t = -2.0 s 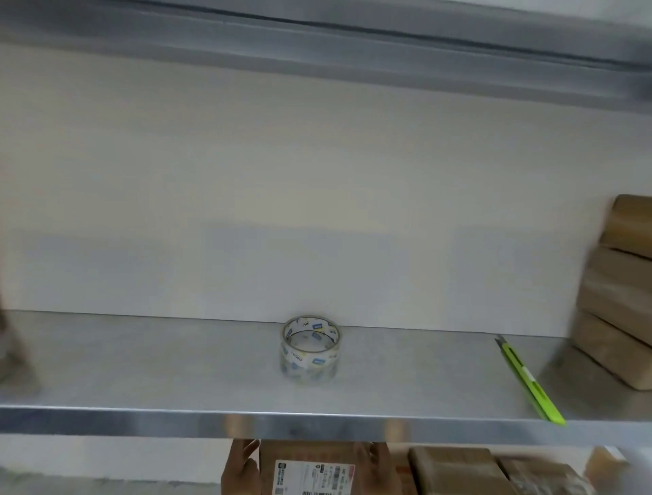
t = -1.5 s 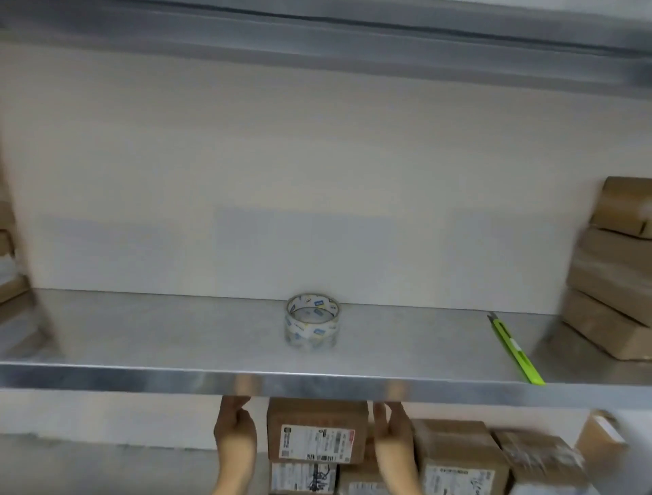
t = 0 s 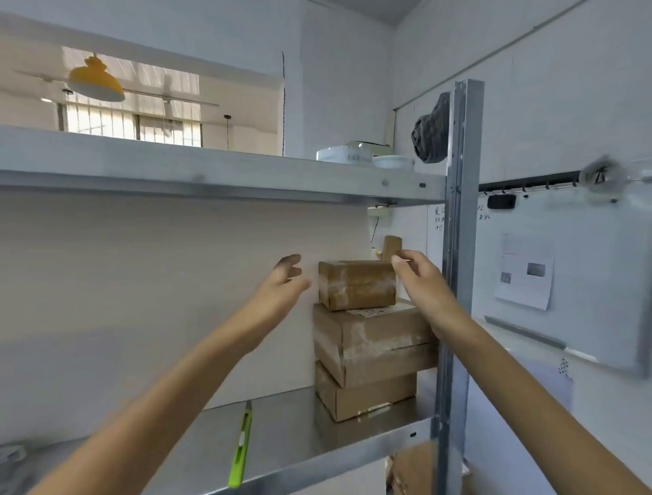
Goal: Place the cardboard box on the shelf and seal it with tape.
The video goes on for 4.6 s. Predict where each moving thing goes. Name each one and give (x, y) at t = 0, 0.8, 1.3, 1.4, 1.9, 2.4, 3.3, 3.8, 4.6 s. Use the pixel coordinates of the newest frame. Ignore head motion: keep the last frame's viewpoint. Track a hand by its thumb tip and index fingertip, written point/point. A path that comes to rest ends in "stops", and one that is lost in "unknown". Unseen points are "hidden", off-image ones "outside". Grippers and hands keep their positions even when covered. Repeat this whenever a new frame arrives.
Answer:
small brown cardboard box: (358, 285) (258, 289) (153, 405) (153, 407) (152, 420) (146, 423) (130, 425) (110, 432) (94, 437)
roll of clear tape: (10, 461) (10, 461) (10, 461) (10, 461) (10, 461) (10, 461) (10, 461) (10, 461) outside
left hand: (308, 276)/(304, 252) (208, 317)/(229, 281) (59, 467)/(76, 402) (68, 456)/(69, 403) (83, 445)/(68, 428) (73, 423)/(69, 404) (29, 485)/(53, 438) outside outside
right hand: (393, 254)/(392, 246) (310, 281)/(305, 269) (161, 400)/(180, 374) (157, 402)/(177, 381) (155, 407)/(178, 393) (169, 402)/(176, 401) (157, 445)/(172, 397) (137, 430)/(180, 388) (170, 408)/(181, 391)

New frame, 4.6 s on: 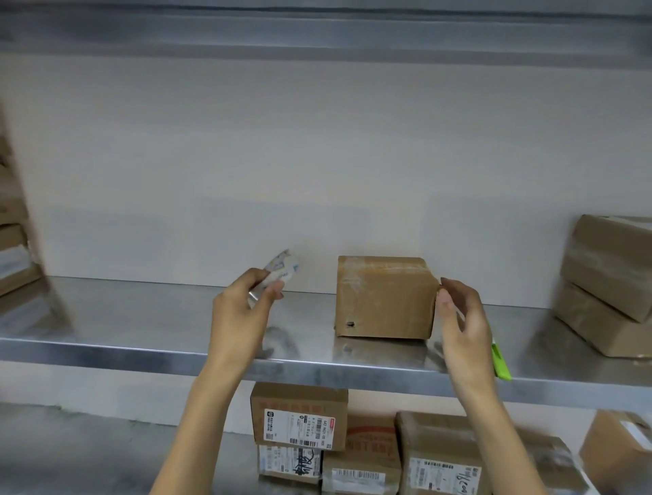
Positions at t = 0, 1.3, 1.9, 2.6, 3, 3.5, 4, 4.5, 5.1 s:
roll of clear tape: (273, 276) (432, 380) (415, 401) (367, 388) (365, 379) (358, 355) (363, 351) stops
left hand: (278, 279)/(278, 281) (409, 357)/(418, 343) (395, 356)/(395, 355) (362, 289)/(361, 285) (356, 233)/(361, 233) (352, 242)/(353, 241) (354, 256)/(357, 253) (360, 250)/(362, 258) (377, 263)/(385, 259)
right hand: (442, 291)/(442, 278) (394, 379)/(453, 349) (407, 430)/(433, 337) (353, 389)/(340, 397) (363, 337)/(346, 377) (355, 311)/(338, 343) (357, 298)/(341, 332) (355, 294)/(335, 324) (358, 294)/(336, 320)

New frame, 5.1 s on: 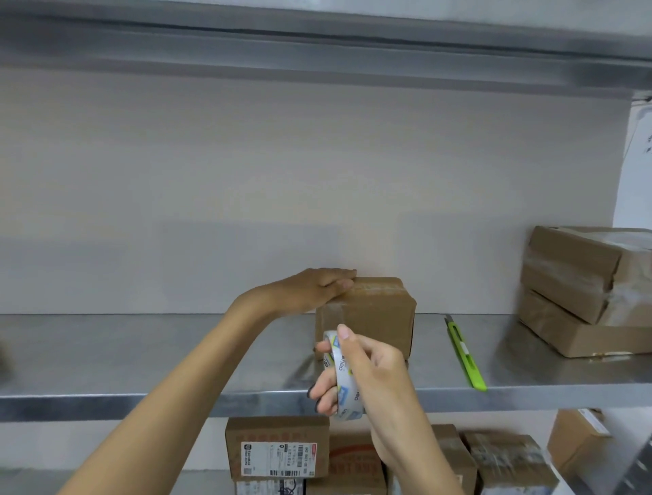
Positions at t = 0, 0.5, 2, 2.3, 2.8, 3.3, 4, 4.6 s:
small brown cardboard box: (368, 314) (371, 312) (317, 326) (316, 326) (315, 325) (345, 330) (332, 326) (333, 325)
roll of clear tape: (343, 375) (355, 366) (389, 335) (385, 339) (382, 337) (379, 277) (430, 282) (415, 340)
left hand: (352, 282)/(360, 277) (369, 293)/(356, 263) (323, 292)/(330, 269) (332, 296)/(332, 275) (339, 347)/(333, 280) (368, 339)/(329, 265) (349, 324)/(335, 293) (347, 325)/(336, 296)
right hand: (337, 319)/(316, 346) (352, 352)/(334, 375) (354, 321)/(364, 332) (351, 321)/(360, 335) (350, 316)/(361, 333) (360, 231)/(364, 248) (384, 267)/(428, 275) (372, 321)/(412, 322)

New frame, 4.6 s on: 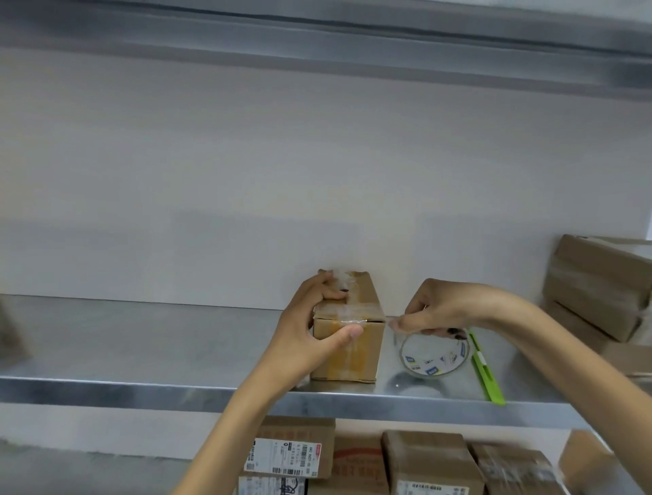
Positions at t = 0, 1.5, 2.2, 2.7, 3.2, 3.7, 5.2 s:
small brown cardboard box: (348, 327) (378, 344) (377, 336) (379, 326) (370, 324) (343, 334) (361, 337)
roll of clear tape: (432, 347) (408, 290) (481, 342) (460, 352) (430, 293) (361, 284) (388, 291)
left hand: (362, 327)/(352, 297) (385, 346)/(372, 298) (379, 346)/(374, 301) (385, 354)/(369, 307) (380, 331)/(363, 272) (356, 319)/(345, 274) (377, 328)/(370, 285)
right hand: (388, 325)/(430, 328) (405, 235)/(420, 294) (440, 311)/(486, 317) (418, 324)/(455, 329) (426, 244)/(426, 289) (338, 236)/(372, 283) (369, 239)/(392, 285)

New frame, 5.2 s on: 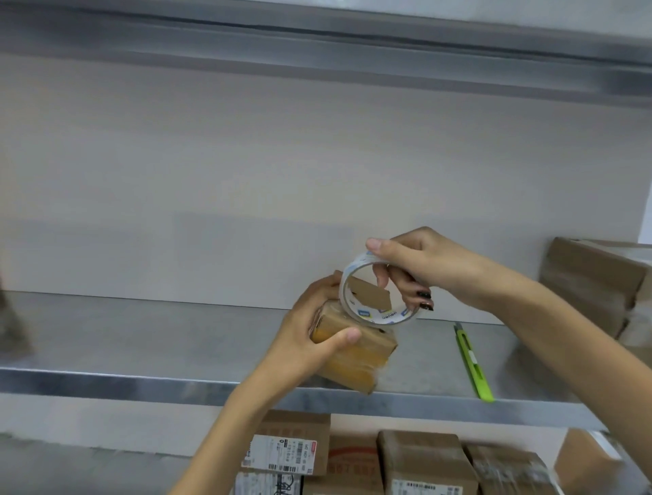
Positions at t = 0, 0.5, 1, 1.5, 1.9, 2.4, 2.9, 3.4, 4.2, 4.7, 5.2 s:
small brown cardboard box: (352, 334) (353, 335) (353, 334) (355, 335) (357, 337) (348, 335) (332, 334) (326, 333) (324, 336) (332, 332) (341, 332)
roll of clear tape: (380, 290) (407, 299) (396, 303) stops
green utility knife: (474, 363) (474, 363) (474, 363) (474, 363) (473, 362) (511, 271) (402, 283) (384, 272) (369, 300) (486, 269) (459, 360)
left hand: (367, 325)/(362, 284) (357, 331)/(347, 298) (342, 311)/(346, 303) (334, 303)/(341, 305) (334, 307)/(340, 307) (328, 304)/(335, 311) (324, 306)/(326, 310) (323, 305)/(322, 313) (321, 305)/(322, 312) (321, 305)/(320, 311) (326, 302)/(326, 310)
right hand: (360, 239)/(382, 283) (383, 293)/(430, 315) (374, 314)/(394, 317) (462, 323)/(470, 318) (461, 347)/(456, 324) (469, 258)/(454, 211) (357, 246)/(351, 259) (348, 262)/(352, 292) (339, 275)/(347, 295) (444, 228)/(436, 243) (466, 358)/(443, 331)

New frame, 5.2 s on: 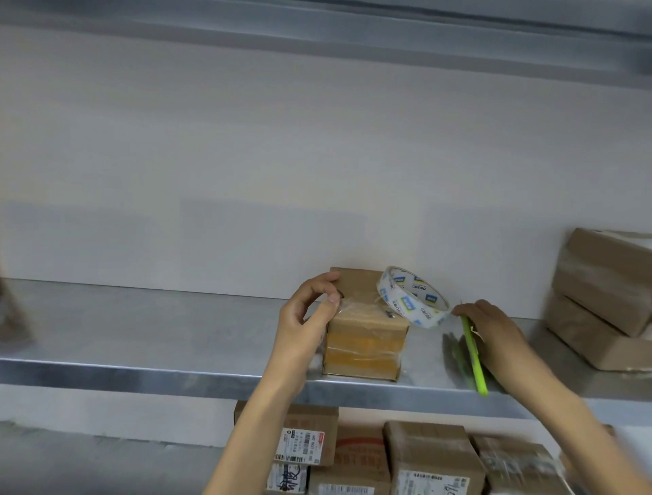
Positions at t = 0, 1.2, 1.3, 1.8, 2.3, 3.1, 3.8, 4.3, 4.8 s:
small brown cardboard box: (366, 326) (388, 321) (436, 357) (436, 357) (436, 357) (436, 357) (368, 303) (373, 316) (403, 355)
roll of clear tape: (413, 297) (482, 307) (480, 314) (462, 349) (514, 310) (520, 312) (514, 345) stops
left hand: (341, 293)/(341, 301) (357, 283)/(367, 285) (382, 273)/(385, 273) (450, 281)/(454, 286) (437, 306)/(428, 275) (386, 262)/(391, 265) (342, 287)/(348, 268) (333, 293)/(353, 267) (373, 291)/(391, 277)
right hand: (480, 351)/(456, 324) (447, 280)/(453, 288) (456, 286)/(448, 290) (468, 316)/(451, 288) (478, 319)/(472, 290) (490, 303)/(494, 290) (331, 341)/(326, 294) (367, 333)/(391, 293) (376, 337)/(381, 312)

